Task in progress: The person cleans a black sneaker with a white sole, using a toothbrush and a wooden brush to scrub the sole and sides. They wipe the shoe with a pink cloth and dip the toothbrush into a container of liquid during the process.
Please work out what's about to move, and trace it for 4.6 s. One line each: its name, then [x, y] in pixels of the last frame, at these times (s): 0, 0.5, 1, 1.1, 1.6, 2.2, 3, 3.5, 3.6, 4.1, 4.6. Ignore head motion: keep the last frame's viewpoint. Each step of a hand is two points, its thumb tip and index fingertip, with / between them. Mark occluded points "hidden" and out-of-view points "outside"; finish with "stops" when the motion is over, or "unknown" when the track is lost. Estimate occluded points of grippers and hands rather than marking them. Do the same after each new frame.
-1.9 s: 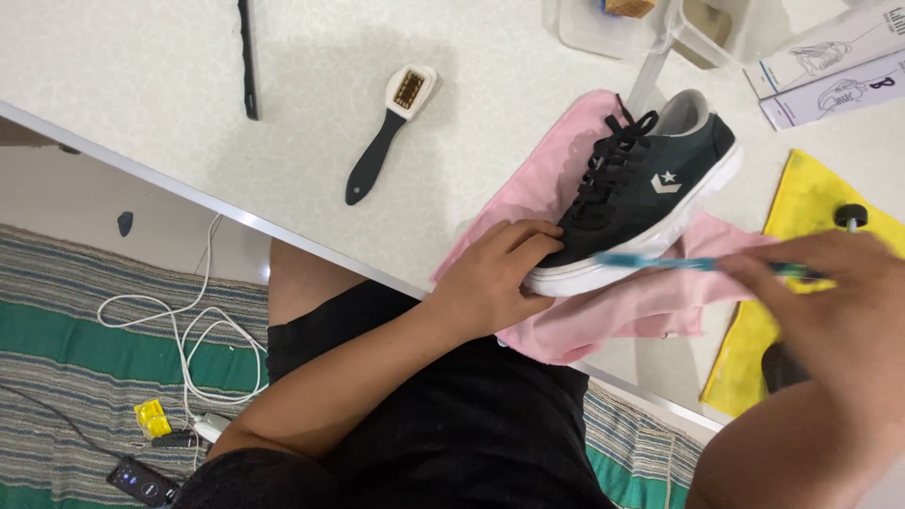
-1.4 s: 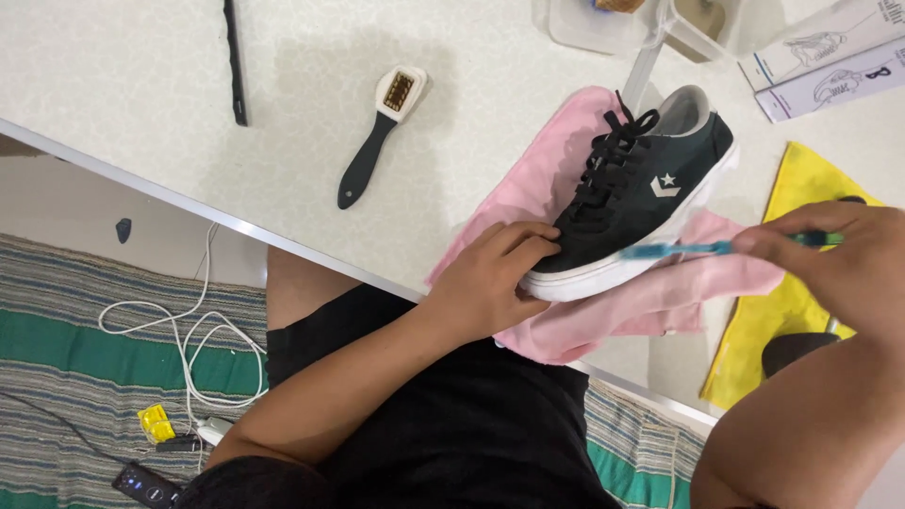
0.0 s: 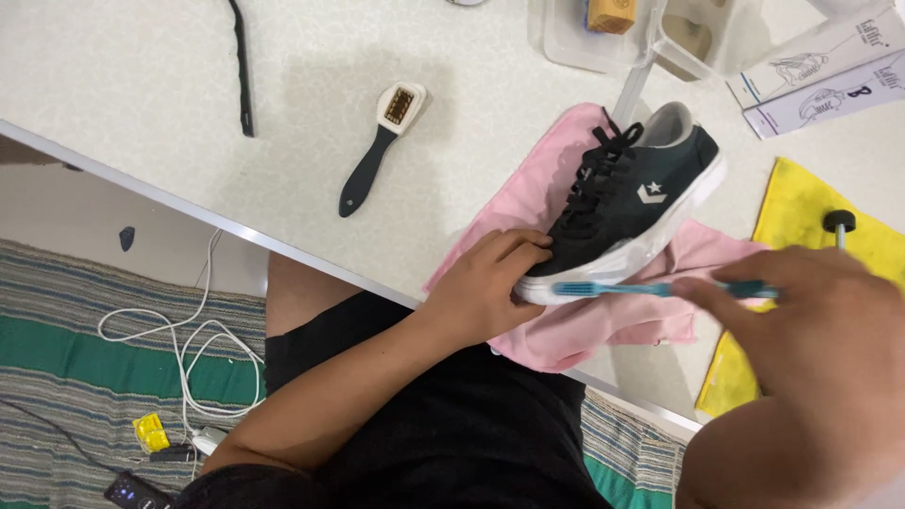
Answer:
black sneaker with white sole: [624, 212] [624, 212] [630, 222] [631, 220] [624, 208] [625, 209] [620, 181] [644, 179] [617, 183] [550, 210] [547, 221]
blue toothbrush: [660, 290] [628, 295] [717, 290] [708, 289] [691, 273] [690, 253] [785, 238] [769, 227] [765, 223] [756, 172] [635, 34]
left hand: [546, 298]/[549, 255] [554, 303]/[551, 258] [559, 318]/[556, 262] [554, 313]/[555, 259] [543, 300]/[550, 249] [536, 295]/[546, 248] [526, 232]/[524, 188] [554, 54]/[574, 41] [554, 36]/[577, 34] [573, 66]/[606, 104] [570, 84]/[588, 101]
right hand: [676, 282]/[718, 278] [657, 289]/[695, 284] [733, 283]/[757, 293] [723, 286]/[747, 289] [720, 275]/[732, 279] [711, 267]/[706, 286] [789, 255]/[754, 280] [775, 246]/[741, 260] [773, 248]/[742, 265] [745, 221]/[761, 196] [658, 65]/[652, 53]

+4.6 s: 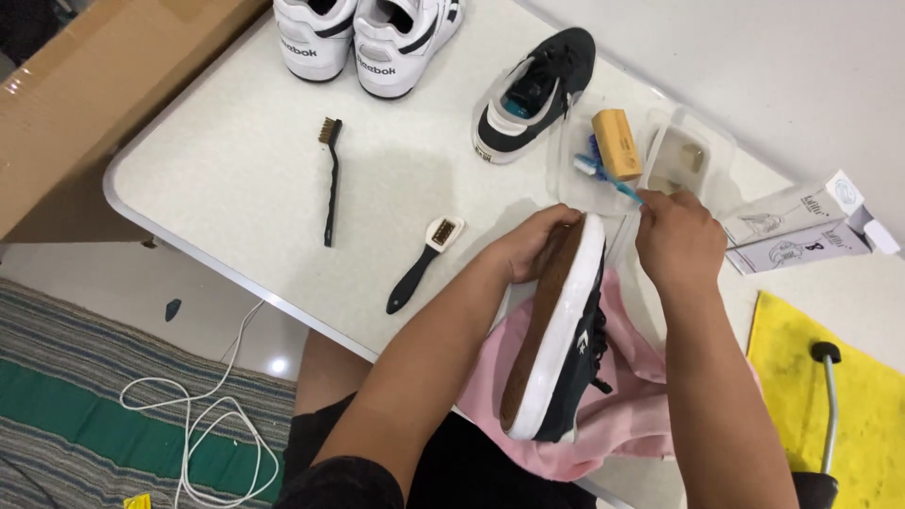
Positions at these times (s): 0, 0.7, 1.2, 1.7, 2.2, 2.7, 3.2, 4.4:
black sneaker with white sole: [557, 329] [559, 331] [557, 329] [562, 323] [562, 313] stops
blue toothbrush: [626, 189] [643, 197] [675, 220] [655, 346] [631, 393] [601, 442] [598, 445] [594, 430]
right hand: [646, 213]/[641, 204] [684, 208]/[664, 198] [715, 242]/[699, 225] [695, 348]/[690, 340] [657, 397]/[662, 403] [625, 445]/[637, 441] [622, 457]/[635, 450] [626, 416]/[628, 423]

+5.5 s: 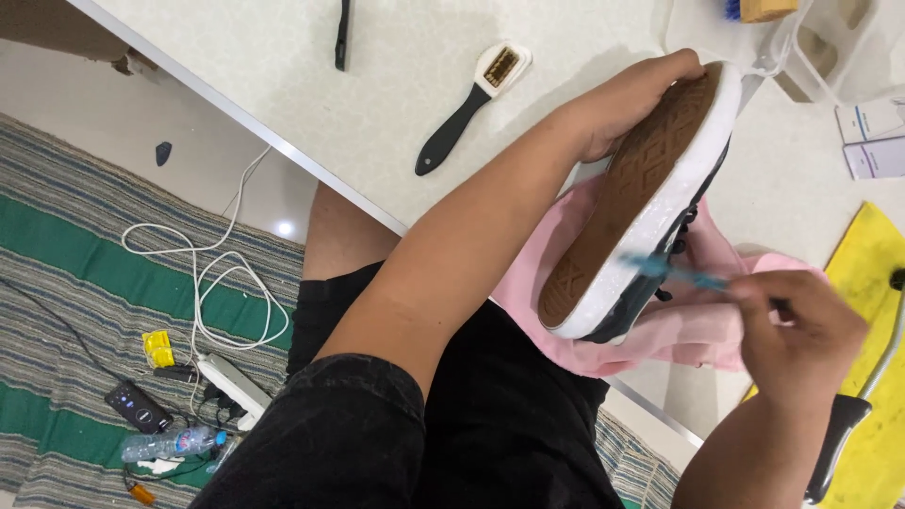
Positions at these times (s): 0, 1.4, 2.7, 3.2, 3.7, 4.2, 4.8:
black sneaker with white sole: [639, 205] [637, 210] [632, 214] stops
blue toothbrush: [703, 280] [702, 277] [774, 164] [691, 236] [824, 287] [772, 318] [775, 200]
pink cloth: [676, 304] [676, 304] [676, 304] [676, 304] [712, 315] [703, 309] [669, 294]
right hand: [737, 280]/[739, 287] [749, 270]/[755, 272] [817, 185]/[809, 189] [738, 231]/[723, 235] [765, 179]/[753, 130] [751, 209]/[732, 168] [776, 227]/[743, 197]

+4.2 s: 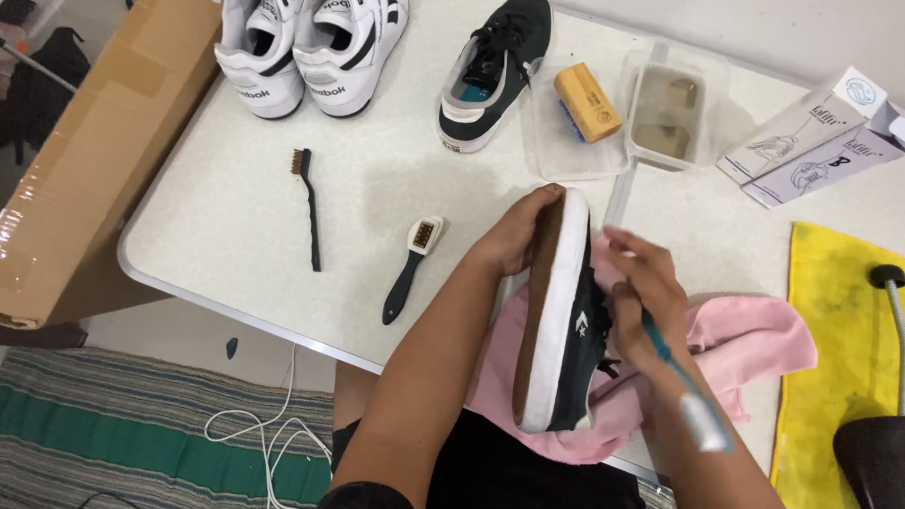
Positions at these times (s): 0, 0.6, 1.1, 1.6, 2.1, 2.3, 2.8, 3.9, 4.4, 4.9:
blue toothbrush: [676, 368] [661, 264] [653, 274] [650, 268] [645, 245] [632, 250] [633, 250] [655, 274] [638, 310] [619, 371]
right hand: [623, 283]/[590, 259] [662, 287]/[646, 265] [672, 276]/[676, 298] [669, 271]/[662, 287] [663, 252]/[649, 271] [652, 245]/[641, 272] [655, 245]/[644, 272] [674, 284]/[666, 300] [658, 309]/[664, 332] [655, 363]/[659, 372]

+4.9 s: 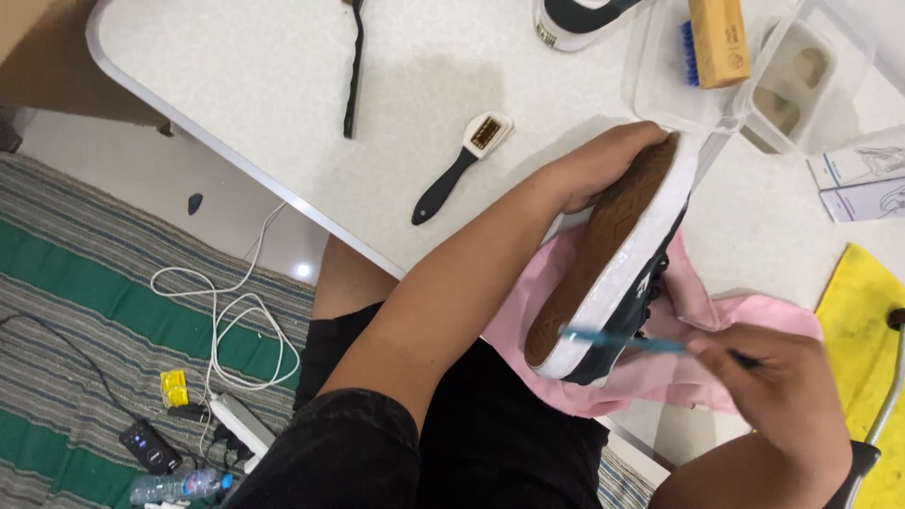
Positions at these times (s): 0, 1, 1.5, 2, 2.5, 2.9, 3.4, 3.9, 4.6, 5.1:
blue toothbrush: [655, 344] [598, 400] [632, 397] [656, 372] [674, 337] [690, 305] [713, 285] [740, 237] [716, 265] [766, 177]
right hand: [700, 346]/[698, 356] [629, 413]/[633, 407] [651, 414]/[662, 413] [671, 388]/[666, 397] [709, 339]/[706, 349] [725, 300]/[722, 314] [740, 289]/[736, 307] [754, 263]/[744, 276] [756, 256]/[745, 283] [783, 195]/[759, 228]

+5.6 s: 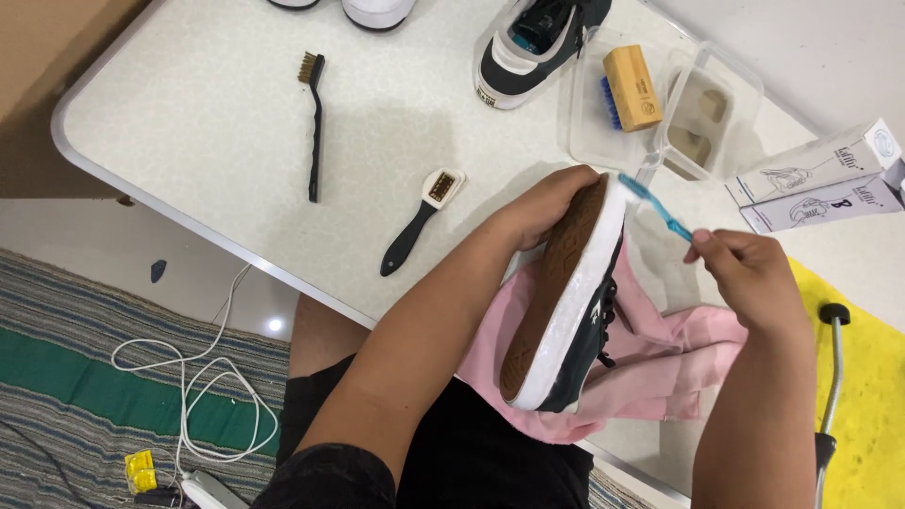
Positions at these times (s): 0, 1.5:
blue toothbrush: [674, 226] [624, 391]
right hand: [697, 232]/[693, 268] [642, 407]/[647, 411]

